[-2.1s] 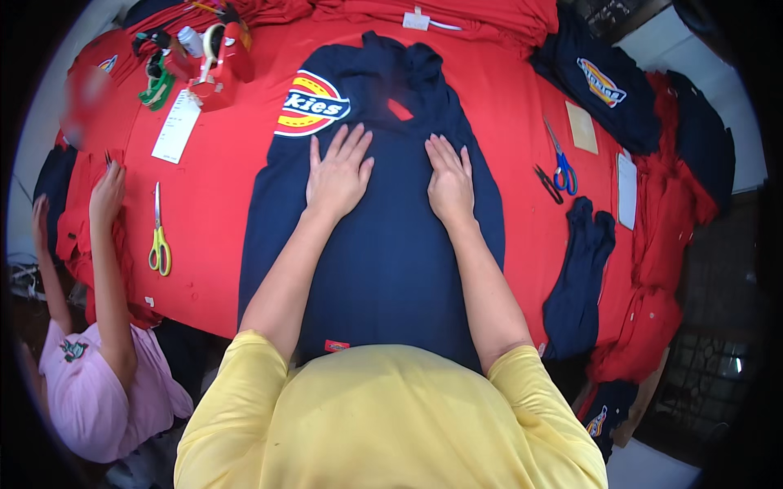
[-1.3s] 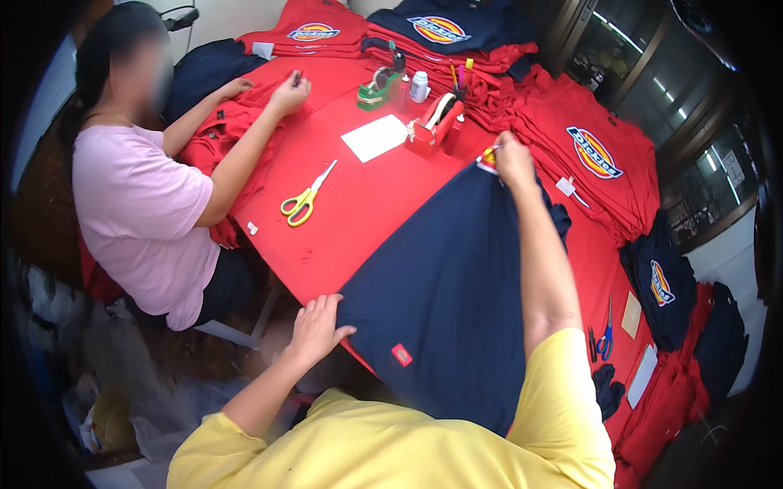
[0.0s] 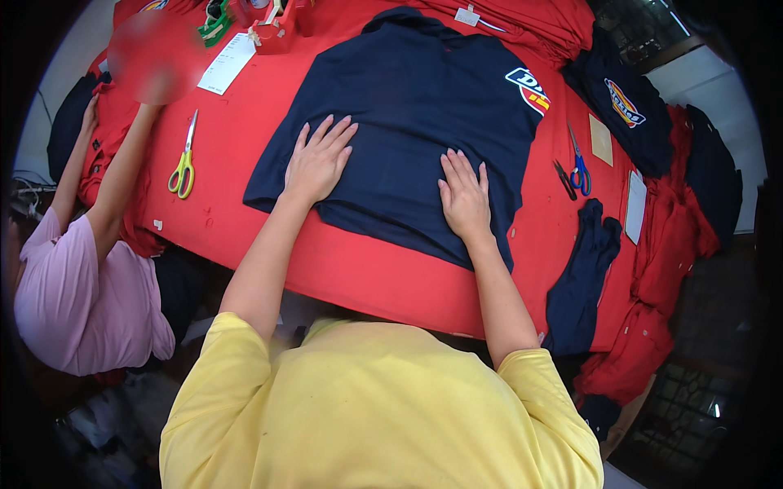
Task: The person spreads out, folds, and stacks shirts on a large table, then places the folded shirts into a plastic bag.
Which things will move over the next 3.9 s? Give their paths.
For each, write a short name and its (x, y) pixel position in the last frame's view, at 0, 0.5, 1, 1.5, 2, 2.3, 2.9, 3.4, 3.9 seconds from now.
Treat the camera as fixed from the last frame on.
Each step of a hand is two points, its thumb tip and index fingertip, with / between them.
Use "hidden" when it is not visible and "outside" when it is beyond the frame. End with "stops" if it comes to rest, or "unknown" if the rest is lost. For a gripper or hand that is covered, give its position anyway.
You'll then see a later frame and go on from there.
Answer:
navy Dickies tank top: (401, 137) (399, 161) (403, 178) (411, 186) (410, 174) stops
left hand: (347, 151)/(352, 127) (346, 220)/(340, 174) (378, 272)/(375, 219) (418, 141)/(423, 118) (400, 96)/(399, 72) (395, 117)/(411, 99) (423, 107)/(424, 80) (419, 111)/(408, 76) (420, 119)/(406, 84)
right hand: (442, 182)/(445, 158) (436, 229)/(448, 190) (400, 275)/(423, 231) (443, 147)/(445, 124) (451, 104)/(462, 85) unknown

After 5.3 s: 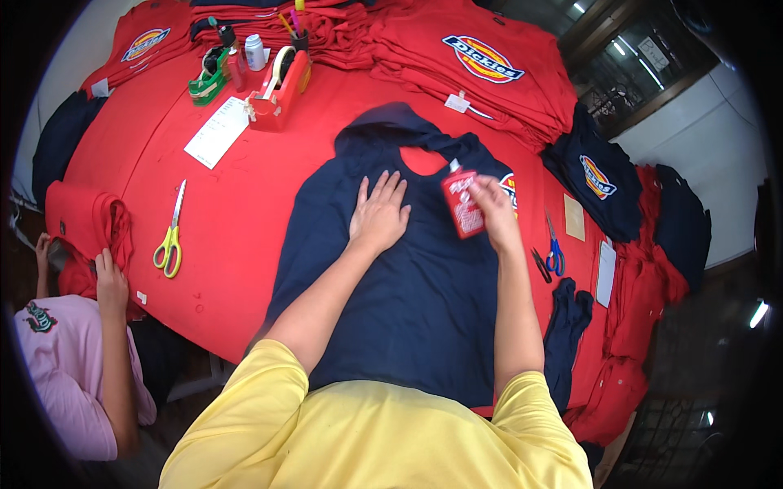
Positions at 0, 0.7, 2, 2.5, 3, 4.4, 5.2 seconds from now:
navy Dickies tank top: (398, 263) (398, 263) (390, 275) stops
red squeeze bottle with white nozzle: (464, 203) (448, 232) (466, 344) (440, 384) (418, 369) (299, 97) (299, 97)
yellow toothbrush: (301, 15) (301, 15) (301, 15) (301, 15) (301, 15) (301, 15) (419, 306)
left hand: (407, 209)/(401, 181) (412, 237)/(408, 185) (356, 289)/(362, 268) (355, 390)/(344, 334) (382, 373)/(376, 326) (383, 376)/(380, 339) (385, 378)/(377, 335)
right hand: (472, 185)/(466, 181) (452, 212)/(444, 213) (475, 323)/(465, 317) (439, 374)/(435, 361) (412, 356)/(415, 339) (319, 45)/(334, 43) (435, 308)/(423, 307)

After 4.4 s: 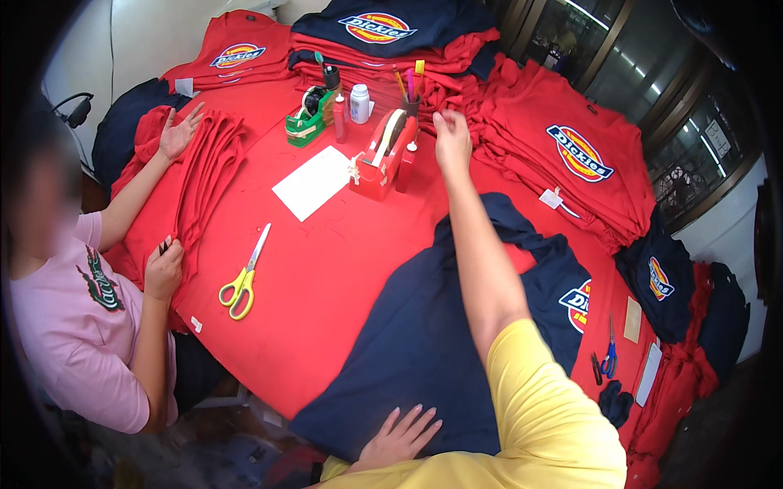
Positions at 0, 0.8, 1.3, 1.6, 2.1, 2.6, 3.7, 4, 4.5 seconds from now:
yellow toothbrush: (418, 78) (483, 398) (471, 412) (464, 419) (454, 426) (456, 420) (527, 335) (511, 292) (507, 306)
left hand: (430, 454)/(437, 421) (431, 456)/(436, 418) (426, 449)/(456, 403) stops
right hand: (430, 115)/(442, 114) (497, 403)/(485, 399) (474, 415)/(482, 411) (469, 418)/(478, 414) (466, 418)/(471, 413) (463, 423)/(469, 417) (531, 337)/(539, 334) (516, 299)/(518, 296) (515, 298)/(517, 296)

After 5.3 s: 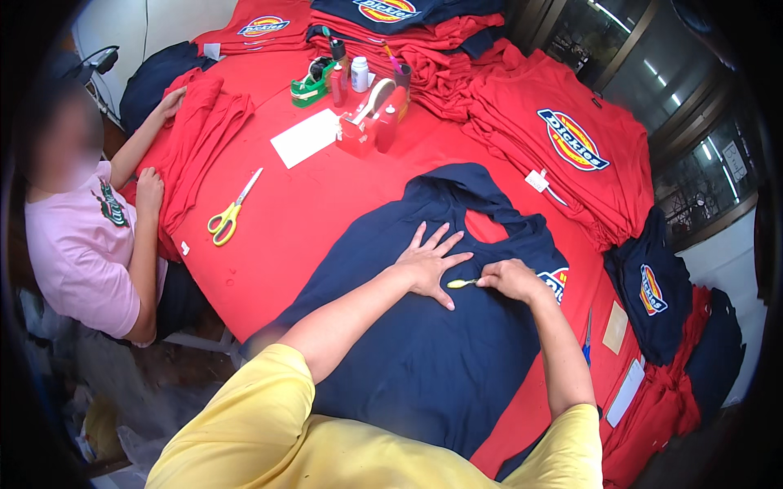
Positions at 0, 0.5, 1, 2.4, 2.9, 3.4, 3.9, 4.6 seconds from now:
yellow toothbrush: (476, 282) (475, 280) (483, 270) (461, 82) (389, 43) hidden hidden hidden
right hand: (484, 273)/(489, 272) (483, 276)/(487, 276) (482, 277)/(486, 278) (482, 112)/(484, 107) (416, 56)/(423, 53) (480, 360)/(480, 341) (460, 403)/(472, 385) (543, 384)/(551, 374)

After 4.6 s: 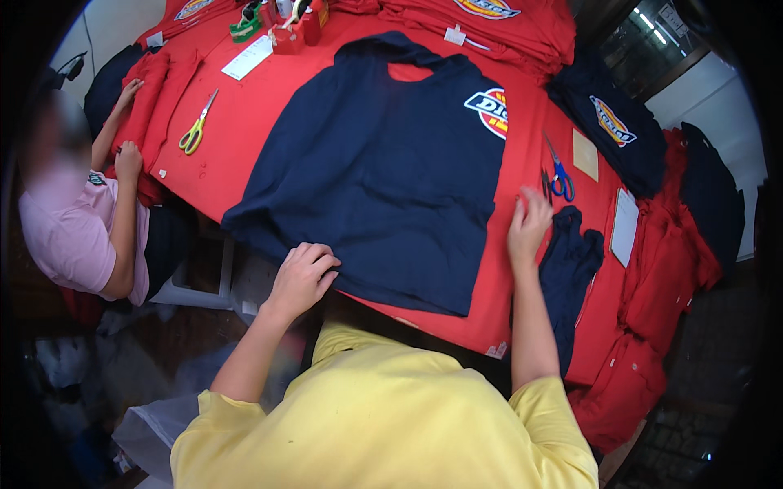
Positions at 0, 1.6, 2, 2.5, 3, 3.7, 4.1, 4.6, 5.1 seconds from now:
navy Dickies tank top: (382, 181) outside (402, 182) (396, 182) (405, 127) (393, 74) (376, 205) stops

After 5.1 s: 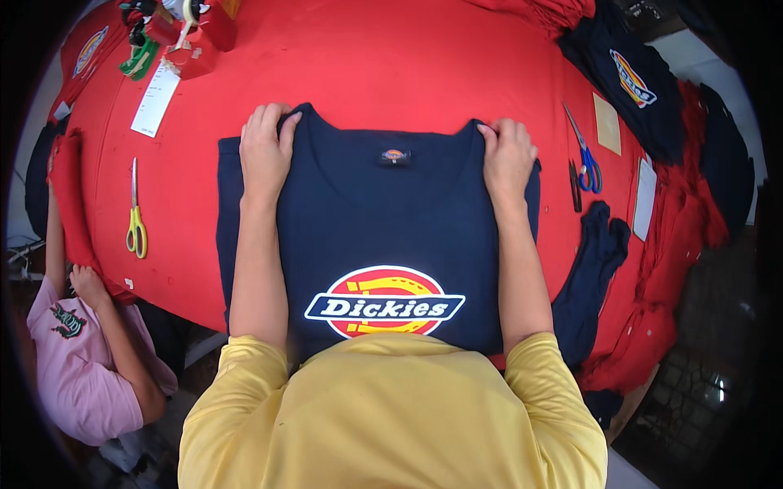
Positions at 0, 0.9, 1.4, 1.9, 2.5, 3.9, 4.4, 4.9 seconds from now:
navy Dickies tank top: (382, 235) (374, 229) (374, 229) (374, 229) (374, 229) (381, 227) (385, 280) (370, 283)
left hand: (298, 115)/(284, 112) (378, 190)/(382, 153) (385, 193)/(395, 160) (326, 203)/(317, 174) (319, 201)/(313, 175) (213, 135)/(209, 129) (213, 290)/(210, 286) (219, 307)/(197, 279)
right hand: (483, 127)/(495, 128) (404, 189)/(412, 153) (442, 162)/(462, 131) (480, 209)/(499, 182) (477, 217)/(494, 196) (549, 152)/(547, 150) (532, 296)/(533, 291) (526, 307)/(534, 284)

